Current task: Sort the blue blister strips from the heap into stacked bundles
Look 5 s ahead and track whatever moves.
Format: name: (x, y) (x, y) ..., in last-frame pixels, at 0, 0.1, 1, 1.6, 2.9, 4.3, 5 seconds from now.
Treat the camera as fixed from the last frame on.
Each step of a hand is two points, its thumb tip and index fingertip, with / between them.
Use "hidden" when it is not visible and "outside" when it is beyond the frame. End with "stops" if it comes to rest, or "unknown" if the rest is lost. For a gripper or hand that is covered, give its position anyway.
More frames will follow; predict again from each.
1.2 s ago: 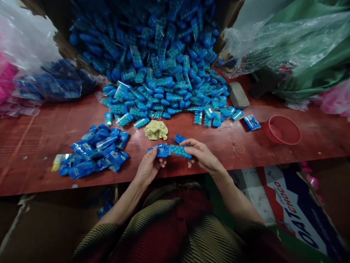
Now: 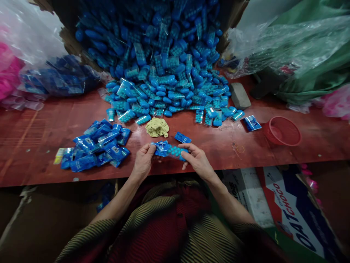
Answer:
blue pack of teal pellets: (178, 153) (178, 153) (177, 153) (177, 152) (171, 156) stops
left hand: (157, 145)/(156, 151) (157, 145)/(156, 151) (156, 143)/(156, 150) (160, 145)/(158, 152) (169, 151)/(170, 146) (171, 151)/(173, 151) (171, 151)/(172, 149)
right hand: (180, 153)/(178, 148) (181, 152)/(179, 147) (180, 152)/(178, 148) (180, 154)/(178, 148) (172, 161)/(172, 140) (172, 161)/(169, 146) (171, 158)/(167, 146)

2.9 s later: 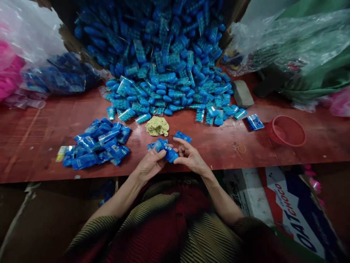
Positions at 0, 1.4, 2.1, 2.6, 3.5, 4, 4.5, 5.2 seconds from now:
blue printed wrapper sleeve: (183, 137) (183, 137) (183, 137) (183, 137) (183, 137) (180, 137) (183, 135) (172, 143)
left hand: (168, 150)/(170, 145) (170, 150)/(173, 150) (170, 150)/(172, 148) (170, 151)/(172, 148) (143, 134)/(142, 130) (157, 127)/(152, 118) (140, 146)/(142, 140) (170, 137)/(175, 145)
right hand: (172, 161)/(171, 139) (171, 160)/(168, 145) (171, 157)/(167, 145) (173, 154)/(167, 144) (158, 132)/(159, 121) (180, 128)/(181, 125) (188, 135)/(186, 136) (182, 144)/(176, 147)

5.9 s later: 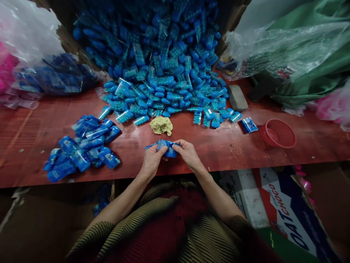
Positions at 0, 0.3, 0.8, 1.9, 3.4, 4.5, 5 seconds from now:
blue printed wrapper sleeve: (168, 149) (165, 146) (162, 138) (155, 141) (161, 143) stops
blue pack of teal pellets: (197, 118) (197, 118) (197, 118) (197, 118) (196, 123) (175, 143) (174, 147)
left hand: (169, 146)/(168, 148) (163, 144)/(161, 151) (163, 146)/(155, 138) (152, 141)/(154, 144) (156, 142)/(154, 149) (153, 144)/(153, 152) (153, 144)/(154, 151)
right hand: (172, 145)/(171, 147) (170, 140)/(166, 141) (173, 135)/(173, 140) (169, 136)/(168, 133) (194, 122)/(197, 113) (177, 145)/(178, 134) (173, 152)/(179, 142)

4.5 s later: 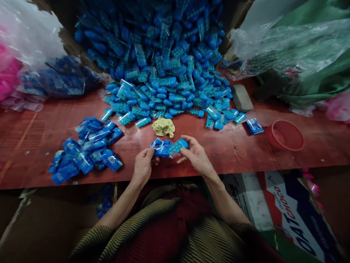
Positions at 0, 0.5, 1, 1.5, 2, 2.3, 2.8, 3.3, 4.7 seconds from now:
blue pack of teal pellets: (178, 147) (177, 150) (168, 157) (167, 157) (172, 154) (169, 153) hidden hidden hidden
left hand: (155, 147)/(156, 155) (156, 147)/(156, 154) (162, 146)/(160, 148) (165, 152)/(170, 145) (169, 149)/(171, 148) (163, 146)/(167, 147) (154, 157)/(150, 145) (157, 149)/(158, 138) (167, 147)/(164, 151)
right hand: (179, 148)/(181, 137) (176, 156)/(182, 145) (172, 160)/(171, 155) (167, 165)/(176, 136) (171, 160)/(168, 138) (173, 161)/(171, 139) (168, 149)/(163, 139) (174, 150)/(175, 150) (167, 148)/(170, 151)

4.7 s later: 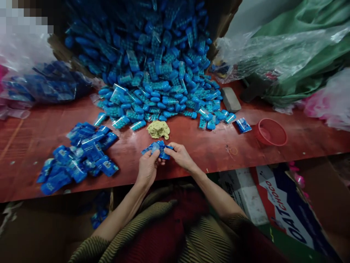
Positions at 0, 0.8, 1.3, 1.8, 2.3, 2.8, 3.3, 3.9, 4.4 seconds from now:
blue pack of teal pellets: (202, 123) (190, 128) (185, 127) (182, 147) (173, 152) (170, 156) (166, 158) stops
left hand: (162, 149)/(159, 153) (152, 154)/(153, 160) (153, 152)/(154, 160) (152, 150)/(153, 158) (153, 153)/(152, 160) (151, 154)/(151, 159) (160, 153)/(159, 151) (165, 155)/(166, 151) (166, 160)/(167, 157)
right hand: (162, 149)/(165, 153) (189, 133)/(187, 131) (182, 134)/(183, 121) (184, 139)/(184, 140) (175, 153)/(171, 145) (173, 161)/(172, 149) (163, 165)/(163, 152) (164, 165)/(163, 148) (166, 165)/(160, 147)

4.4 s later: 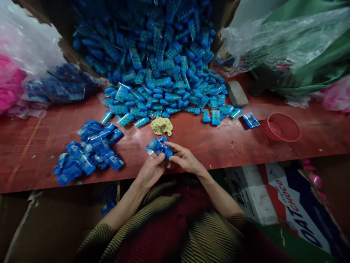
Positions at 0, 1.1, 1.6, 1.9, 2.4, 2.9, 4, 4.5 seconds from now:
left hand: (168, 154)/(169, 152) (167, 157)/(168, 154) (168, 157)/(169, 152) (167, 154)/(169, 150) (166, 157)/(172, 153) (163, 151)/(168, 153) (160, 149)/(159, 145) (154, 146)/(153, 150)
right hand: (168, 159)/(162, 143) (170, 162)/(166, 140) (170, 163)/(164, 145) (167, 161)/(163, 148) (170, 160)/(166, 149) (170, 157)/(165, 147) (169, 155)/(169, 145) (168, 156)/(169, 143)

